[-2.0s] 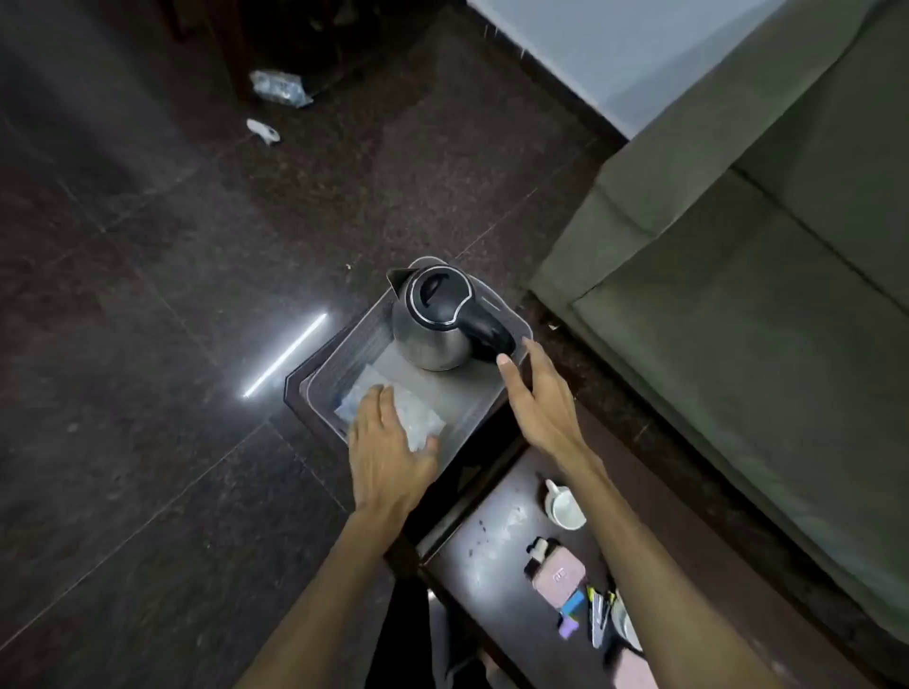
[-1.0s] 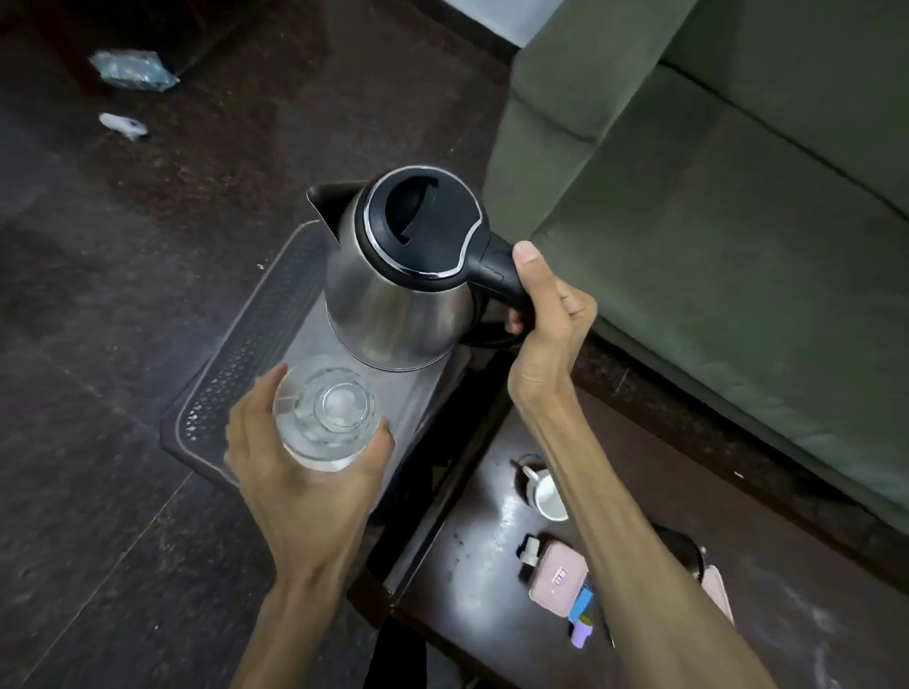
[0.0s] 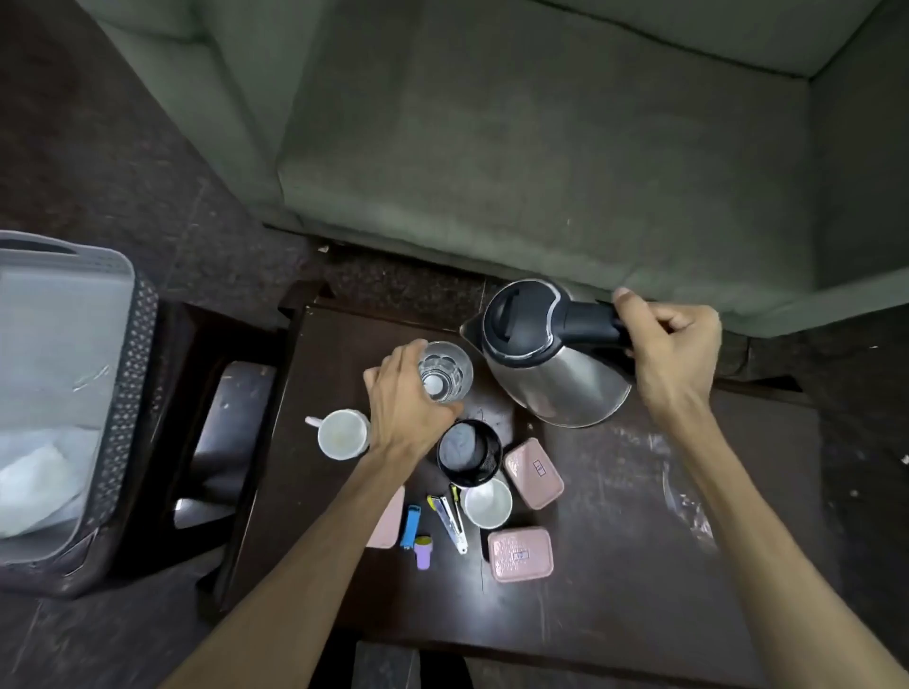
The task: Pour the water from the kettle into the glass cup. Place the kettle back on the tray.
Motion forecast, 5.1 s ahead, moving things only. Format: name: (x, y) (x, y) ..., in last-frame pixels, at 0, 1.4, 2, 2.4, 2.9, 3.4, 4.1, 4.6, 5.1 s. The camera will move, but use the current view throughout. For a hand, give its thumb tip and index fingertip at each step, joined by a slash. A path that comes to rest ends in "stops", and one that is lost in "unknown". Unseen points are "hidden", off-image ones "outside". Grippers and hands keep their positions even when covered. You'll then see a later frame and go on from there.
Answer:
steel kettle with black handle: (551, 352) (511, 385) (517, 390) (522, 390) (522, 389) (523, 393) (530, 374) (193, 249) outside
clear drinking glass: (442, 374) (427, 388) stops
left hand: (460, 404)/(427, 348) (438, 419)/(404, 369) (437, 418)/(404, 369) (438, 417)/(402, 369) (439, 418)/(400, 368) (438, 418)/(401, 368) (428, 400)/(397, 358) (124, 311)/(161, 301) outside
right hand: (618, 288)/(631, 349) (509, 325)/(575, 361) (519, 328)/(585, 366) (524, 325)/(595, 362) (526, 326)/(594, 364) (529, 332)/(598, 370) (599, 296)/(642, 359) (283, 142)/(349, 232) outside

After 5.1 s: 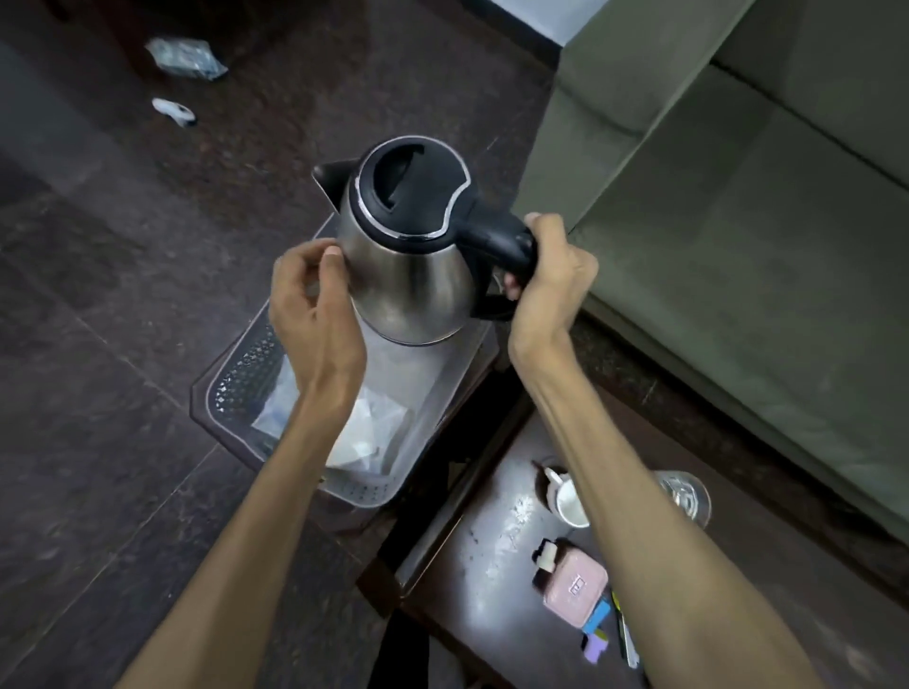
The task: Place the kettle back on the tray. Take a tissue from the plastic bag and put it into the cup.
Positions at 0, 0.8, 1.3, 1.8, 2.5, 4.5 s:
steel kettle with black handle: (412, 241) (374, 273) stops
clear plastic bag with blue zip: (345, 423) (345, 423) (333, 399) (357, 399) (614, 480) outside
white tissue: (355, 430) (355, 430) (355, 430) (365, 418) (646, 508) hidden
left hand: (329, 259)/(344, 258) (314, 339)/(317, 323) (335, 453)/(351, 413) (275, 440)/(283, 427) (591, 499)/(613, 504) outside
right hand: (526, 216)/(516, 251) (494, 297)/(475, 305) (406, 392)/(409, 379) (388, 407)/(395, 413) (625, 546)/(605, 523) outside

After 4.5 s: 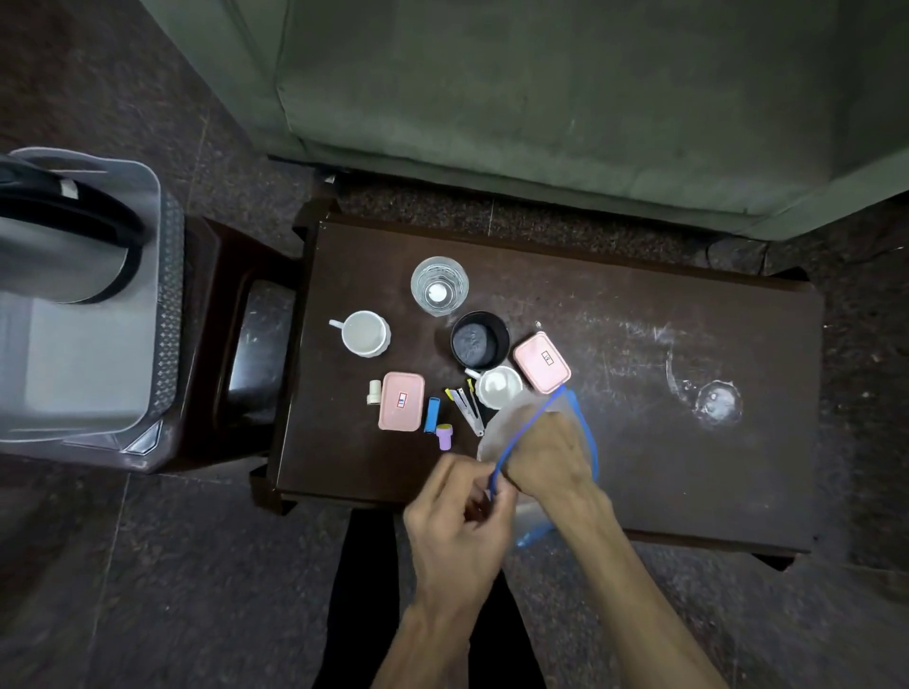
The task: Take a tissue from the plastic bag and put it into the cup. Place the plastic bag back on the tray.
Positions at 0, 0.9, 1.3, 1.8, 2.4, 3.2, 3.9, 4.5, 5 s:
clear plastic bag with blue zip: (533, 452) (409, 417) (353, 405) (352, 390) (276, 405) (203, 377) outside (30, 356) (76, 370)
white tissue: hidden (418, 416) (497, 335) (481, 334) stops
left hand: (489, 473)/(492, 487) (368, 444)/(368, 440) (315, 433)/(312, 424) (311, 417)/(308, 416) (236, 381)/(215, 386) (144, 400)/(128, 372) outside (18, 383)/(2, 360) (63, 397)/(56, 377)
right hand: (504, 438)/(511, 442) (435, 426)/(438, 419) (520, 341)/(506, 327) (488, 332)/(492, 333) (361, 392)/(329, 364) (237, 328)/(247, 296) (76, 346)/(64, 347) (73, 369)/(69, 335) (122, 392)/(114, 361)

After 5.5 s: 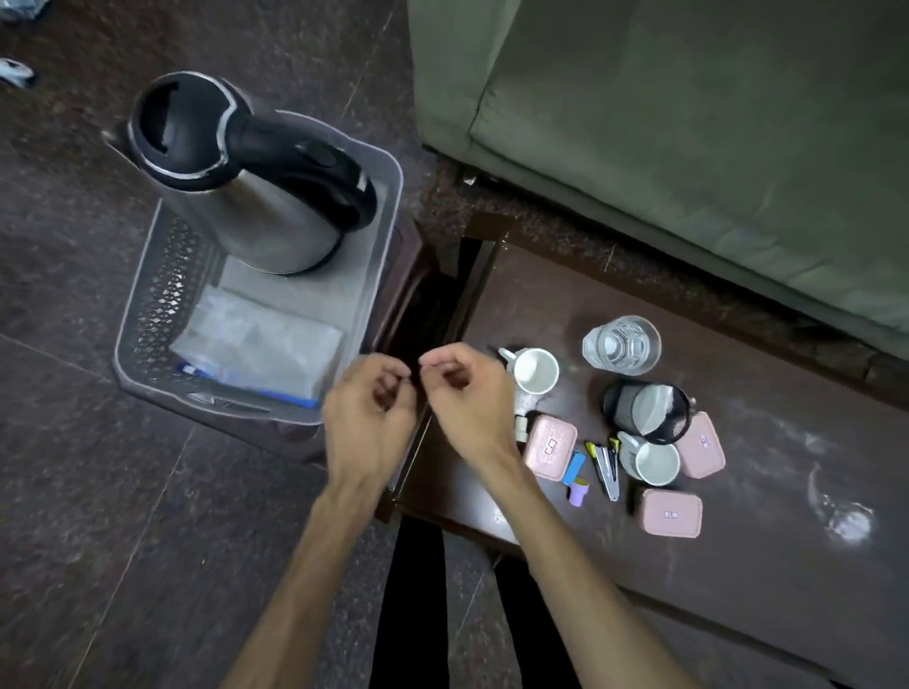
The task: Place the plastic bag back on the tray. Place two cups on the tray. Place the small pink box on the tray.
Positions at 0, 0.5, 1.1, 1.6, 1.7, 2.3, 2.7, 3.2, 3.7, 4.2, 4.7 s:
small white cup: (533, 372) (533, 372) (530, 366) (495, 360) (475, 359) (205, 326) (205, 338) (202, 339) stops
small white cup: (652, 460) (652, 460) (651, 457) (623, 456) (601, 431) (293, 281) (219, 279) stops
left hand: (404, 387)/(411, 376) (539, 452)/(543, 431) (541, 389)/(529, 388) (512, 385)/(506, 383) (494, 381)/(489, 378) (221, 334)/(228, 341) (211, 350)/(211, 361) (207, 343)/(198, 341) (437, 383)/(436, 376) (540, 463)/(519, 451) (540, 468)/(538, 463)
right hand: (429, 372)/(417, 367) (623, 449)/(615, 444) (649, 480)/(639, 464) (615, 498)/(612, 475) (594, 480)/(589, 455) (298, 319)/(294, 313) (218, 307)/(222, 298) (236, 322)/(211, 287) (467, 378)/(458, 368) (667, 517)/(672, 482) (680, 522)/(672, 508)

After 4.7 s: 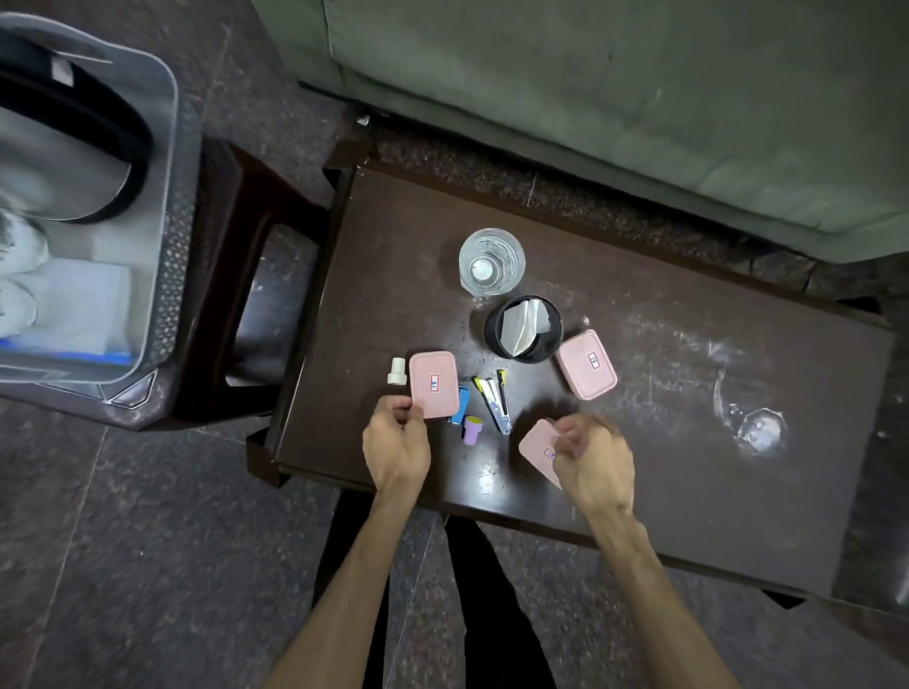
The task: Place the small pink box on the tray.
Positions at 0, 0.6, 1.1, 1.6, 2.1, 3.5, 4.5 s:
small pink box: (433, 384) (166, 340) (70, 327) (116, 332) (89, 330) stops
small pink box: (545, 449) (270, 307) (112, 279) (109, 277) (113, 264) stops
small pink box: (587, 364) (587, 364) (587, 364) (587, 364) (587, 364) (557, 313) (7, 294)
left hand: (414, 407)/(414, 403) (174, 383)/(170, 382) (76, 345)/(93, 359) (112, 354)/(60, 332) (93, 338)/(54, 317) (427, 382)/(430, 376) (106, 362)/(100, 360)
right hand: (564, 445)/(556, 431) (283, 286)/(271, 275) (115, 255)/(107, 246) (138, 261)/(115, 241) (161, 269)/(147, 252) (520, 340)/(578, 272) (17, 314)/outside

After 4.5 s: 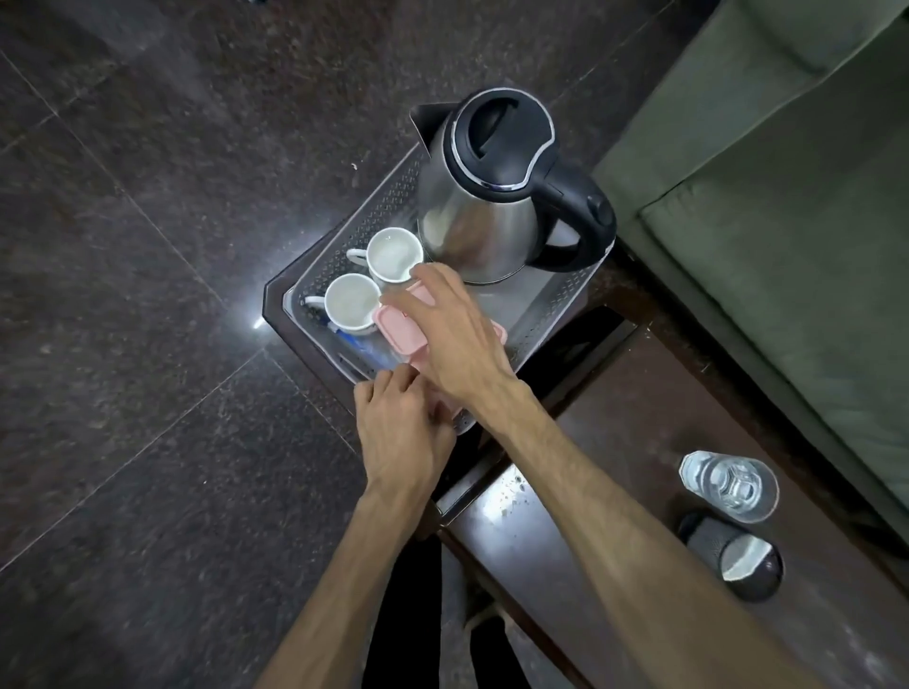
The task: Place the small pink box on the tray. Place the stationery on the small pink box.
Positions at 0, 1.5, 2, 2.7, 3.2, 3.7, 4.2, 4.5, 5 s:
small pink box: (403, 324) (425, 304) stops
small blue stapler: hidden hidden (633, 567) (488, 405) (442, 384) stops
bunch of yellow-tipped cutters: (669, 589) (669, 589) (663, 580) (548, 382) (456, 345) stops
small cream stamp: (576, 501) (576, 501) (576, 501) (576, 501) (576, 501) (576, 501) (576, 501) (585, 514) (574, 477)
small purple stamp: (660, 638) (660, 638) (660, 638) (660, 638) (660, 638) (660, 638) (643, 670) (644, 658) (655, 524)
left hand: (436, 413)/(431, 407) (634, 557)/(627, 543) (644, 574)/(632, 559) (477, 401)/(463, 381) (429, 371)/(417, 368) (501, 461)/(509, 450) (600, 552)/(600, 516) (609, 537)/(603, 506) (611, 498)/(600, 481)
right hand: (411, 349)/(390, 297) (670, 568)/(672, 555) (660, 598)/(676, 578) (544, 402)/(561, 363) (461, 367)/(476, 335) (566, 486)/(563, 474) (625, 668)/(648, 640) (631, 661)/(629, 649) (638, 510)/(646, 505)

